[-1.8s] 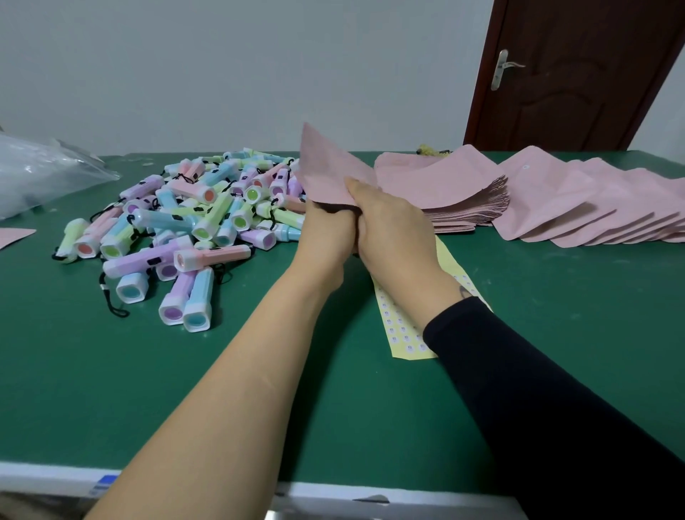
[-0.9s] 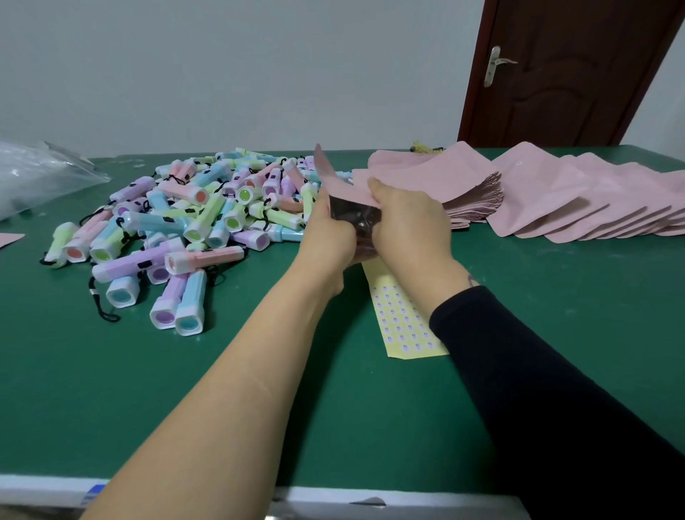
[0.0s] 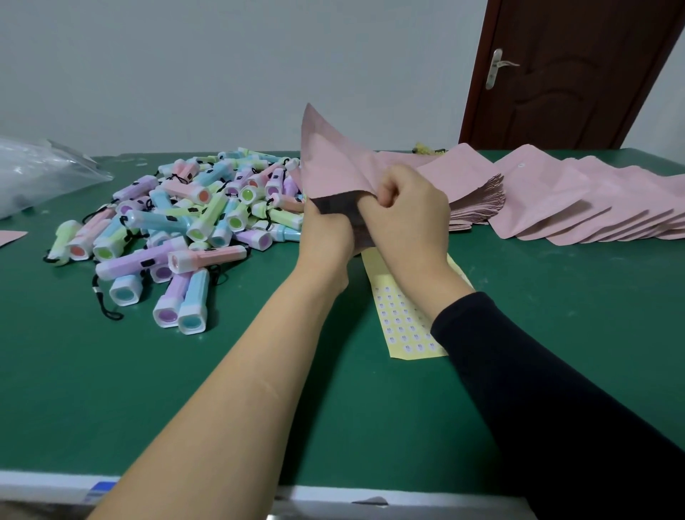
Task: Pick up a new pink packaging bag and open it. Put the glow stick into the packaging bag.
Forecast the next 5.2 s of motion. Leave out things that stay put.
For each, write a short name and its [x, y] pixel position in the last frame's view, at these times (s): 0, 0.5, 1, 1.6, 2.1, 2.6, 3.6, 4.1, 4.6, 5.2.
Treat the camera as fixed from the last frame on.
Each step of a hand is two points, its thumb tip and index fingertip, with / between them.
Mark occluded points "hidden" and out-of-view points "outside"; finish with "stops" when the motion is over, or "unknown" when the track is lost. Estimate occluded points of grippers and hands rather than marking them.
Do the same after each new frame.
pink zip packaging bag: [338, 172] [312, 181] [349, 169] [353, 173] [345, 173] [334, 184] [198, 137] [246, 146] [309, 165] [326, 170]
pink mini flashlight glow stick: [207, 257] [207, 257] [207, 257] [207, 257] [207, 257] [207, 257] [294, 188] [346, 147] [329, 151] [327, 182]
left hand: [341, 220]/[352, 196] [342, 206]/[343, 199] [345, 219]/[367, 217] [349, 160]/[402, 190] [348, 172]/[375, 185] [330, 169]/[360, 172] [141, 118]/[243, 120] [180, 121]/[286, 129] [274, 145]/[359, 142] [286, 148]/[366, 155]
right hand: [368, 201]/[386, 206] [340, 206]/[343, 229] [336, 205]/[333, 229] [358, 194]/[343, 214] [348, 200]/[336, 201] [328, 233]/[326, 242] [230, 257]/[215, 231] [353, 147]/[363, 122] [333, 144]/[335, 106] [377, 150]/[361, 128]

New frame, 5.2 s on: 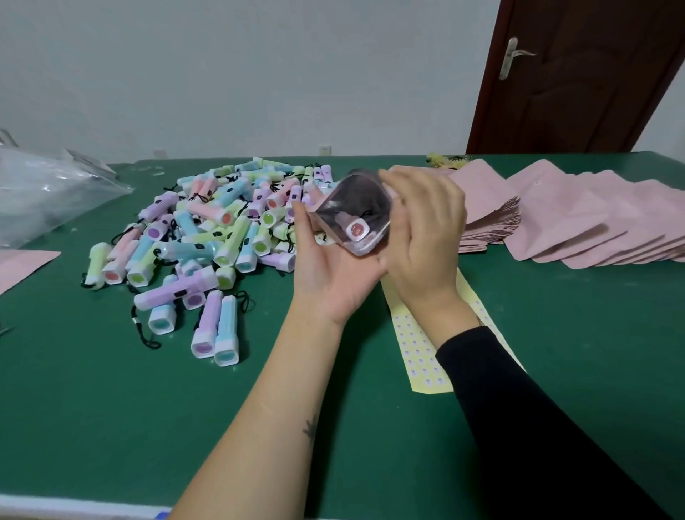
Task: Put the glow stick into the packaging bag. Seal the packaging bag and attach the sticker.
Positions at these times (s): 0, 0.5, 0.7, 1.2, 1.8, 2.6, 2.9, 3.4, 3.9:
pink zip packaging bag: [351, 211] [362, 199] [375, 198] [395, 179] [358, 205] [358, 229] [363, 243] [364, 259] [367, 274]
pink mini flashlight glow stick: [353, 226] [371, 220] [377, 218] hidden hidden hidden hidden hidden hidden
left hand: [313, 191]/[389, 195] [310, 179]/[402, 188] [307, 178]/[426, 195] [353, 203]/[329, 189] [350, 237]/[345, 232] [346, 233]/[341, 228] [353, 236]/[349, 233] [362, 237]/[355, 231] [361, 252]/[356, 248]
right hand: [402, 197]/[386, 172] [397, 214]/[386, 207] [418, 214]/[401, 214] [437, 195]/[426, 217] [391, 230]/[389, 220] [369, 242]/[371, 239] [375, 235]/[375, 236] [371, 242]/[372, 242] [364, 257]/[367, 252]

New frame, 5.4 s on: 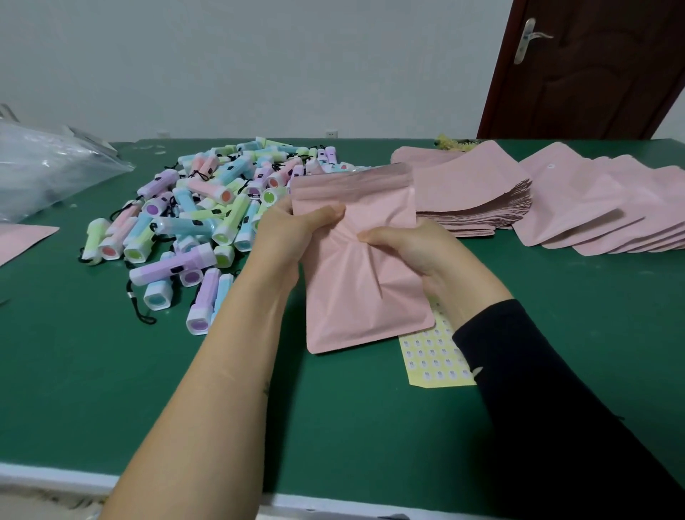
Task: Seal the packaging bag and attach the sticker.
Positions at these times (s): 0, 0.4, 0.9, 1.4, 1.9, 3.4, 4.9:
pink zip packaging bag: [361, 257] [365, 267] [375, 262] [384, 261] [380, 271] [370, 284] [370, 292]
left hand: [346, 213]/[334, 201] [320, 206]/[312, 196] [321, 207]/[321, 196] [339, 207]/[333, 209] [341, 210]/[338, 216] [344, 200]/[340, 213] [350, 198]/[348, 213]
right hand: [355, 238]/[363, 235] [359, 248]/[365, 241] [372, 247]/[378, 244] [377, 245]/[387, 240] [369, 253]/[379, 248] [356, 264]/[358, 255] [352, 270]/[358, 258]

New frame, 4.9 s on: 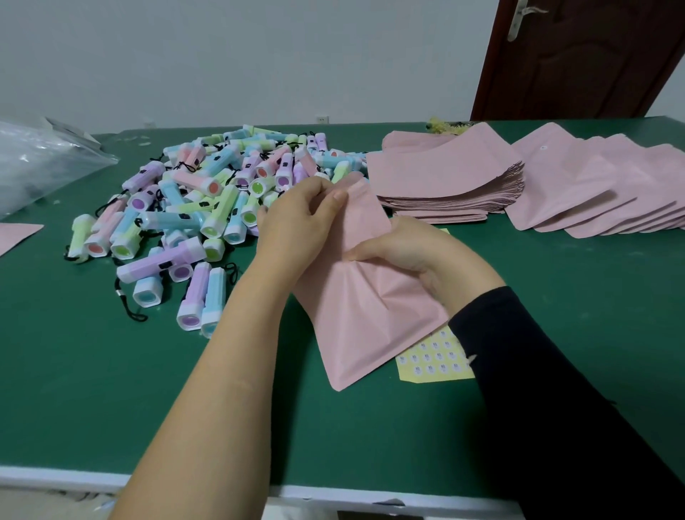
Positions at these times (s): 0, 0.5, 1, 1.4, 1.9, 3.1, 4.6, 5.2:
pink zip packaging bag: [362, 282] [364, 279] [371, 256] [372, 240] [320, 172] [303, 231] stops
left hand: [339, 187]/[338, 202] [332, 192]/[325, 214] [317, 196]/[302, 220] [317, 181]/[300, 196] [349, 178]/[355, 168] [452, 284]/[444, 259] [439, 258]/[432, 245] [258, 230]/[246, 195]
right hand: [343, 260]/[349, 248] [346, 256]/[348, 244] [366, 235]/[370, 229] [375, 214]/[376, 213] [407, 141]/[349, 154] [463, 266]/[451, 260] [464, 240]/[462, 242] [344, 229]/[338, 226]

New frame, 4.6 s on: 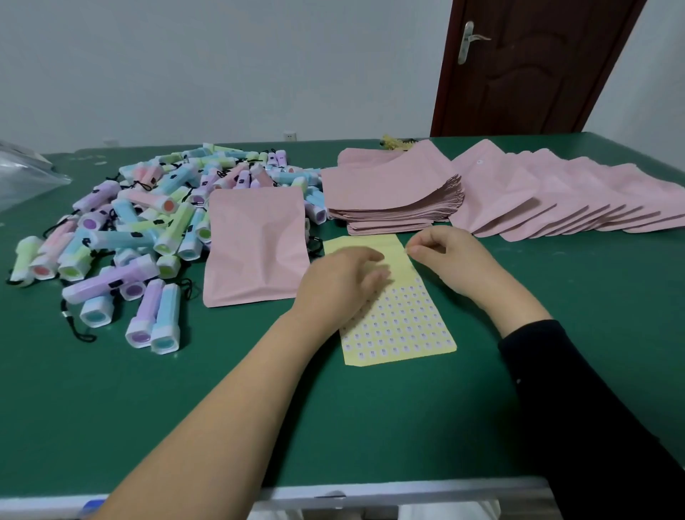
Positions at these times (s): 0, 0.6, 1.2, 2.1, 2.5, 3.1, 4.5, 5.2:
pink zip packaging bag: [257, 244] [263, 247] [299, 175] [288, 242] [288, 249] [287, 250] [305, 231] [301, 222]
small round sticker: hidden hidden [290, 200] [319, 216] [316, 229] [309, 221] hidden [313, 193]
left hand: [385, 265]/[380, 254] [213, 246]/[201, 212] [305, 208]/[322, 199] [264, 213]/[275, 215] [264, 218]/[279, 219] [265, 218]/[284, 216] [276, 218]/[290, 217] [277, 216]/[291, 216]
right hand: [407, 247]/[404, 250] [295, 241]/[288, 239] [290, 207]/[287, 202] [320, 215]/[316, 217] [321, 229]/[317, 235] [317, 221]/[315, 226] [324, 211]/[325, 214] [311, 229]/[317, 232]

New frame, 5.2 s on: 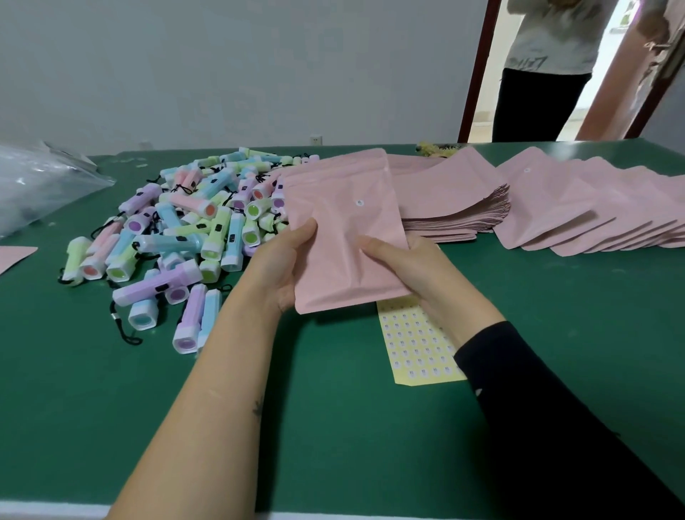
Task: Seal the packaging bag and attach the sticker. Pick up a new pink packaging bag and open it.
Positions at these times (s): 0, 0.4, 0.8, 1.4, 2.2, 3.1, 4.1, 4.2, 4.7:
pink zip packaging bag: [345, 231] [347, 248] [351, 246] [366, 235] [331, 199] [556, 155] [560, 171] [566, 172] [546, 171]
small round sticker: [359, 202] [359, 218] [364, 216] [381, 207] [337, 171] [559, 122] hidden hidden hidden
left hand: [320, 223]/[333, 224] [335, 229]/[338, 235] [336, 227]/[337, 240] [358, 256]/[356, 248] [338, 233]/[329, 221] [404, 288]/[407, 281] [407, 292]/[411, 278] stops
right hand: [357, 239]/[361, 241] [356, 243]/[359, 254] [373, 233]/[368, 248] [382, 230]/[379, 236] [378, 233]/[374, 236] [548, 195]/[549, 200] [555, 189]/[540, 189] [560, 189]/[544, 189] [557, 196]/[553, 198]

